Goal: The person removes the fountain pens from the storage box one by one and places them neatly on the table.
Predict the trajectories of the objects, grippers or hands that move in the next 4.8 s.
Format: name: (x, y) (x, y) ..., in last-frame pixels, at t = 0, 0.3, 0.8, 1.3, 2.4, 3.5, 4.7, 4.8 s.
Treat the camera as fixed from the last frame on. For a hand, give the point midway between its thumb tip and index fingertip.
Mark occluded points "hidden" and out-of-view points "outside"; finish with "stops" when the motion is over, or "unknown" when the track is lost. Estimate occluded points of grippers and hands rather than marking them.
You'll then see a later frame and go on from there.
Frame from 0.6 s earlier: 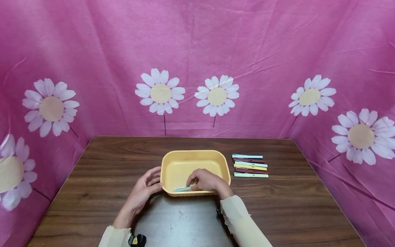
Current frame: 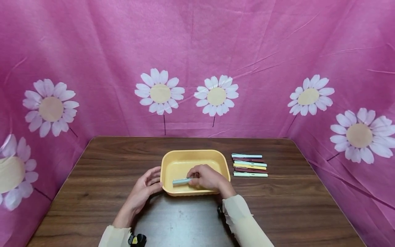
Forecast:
light blue fountain pen: (188, 180) (190, 177) (197, 175) (204, 173) (231, 170) (249, 176) (250, 180) (250, 180)
right hand: (191, 184) (193, 181) (201, 177) (208, 175) (236, 173) (256, 178) (256, 182) (256, 182)

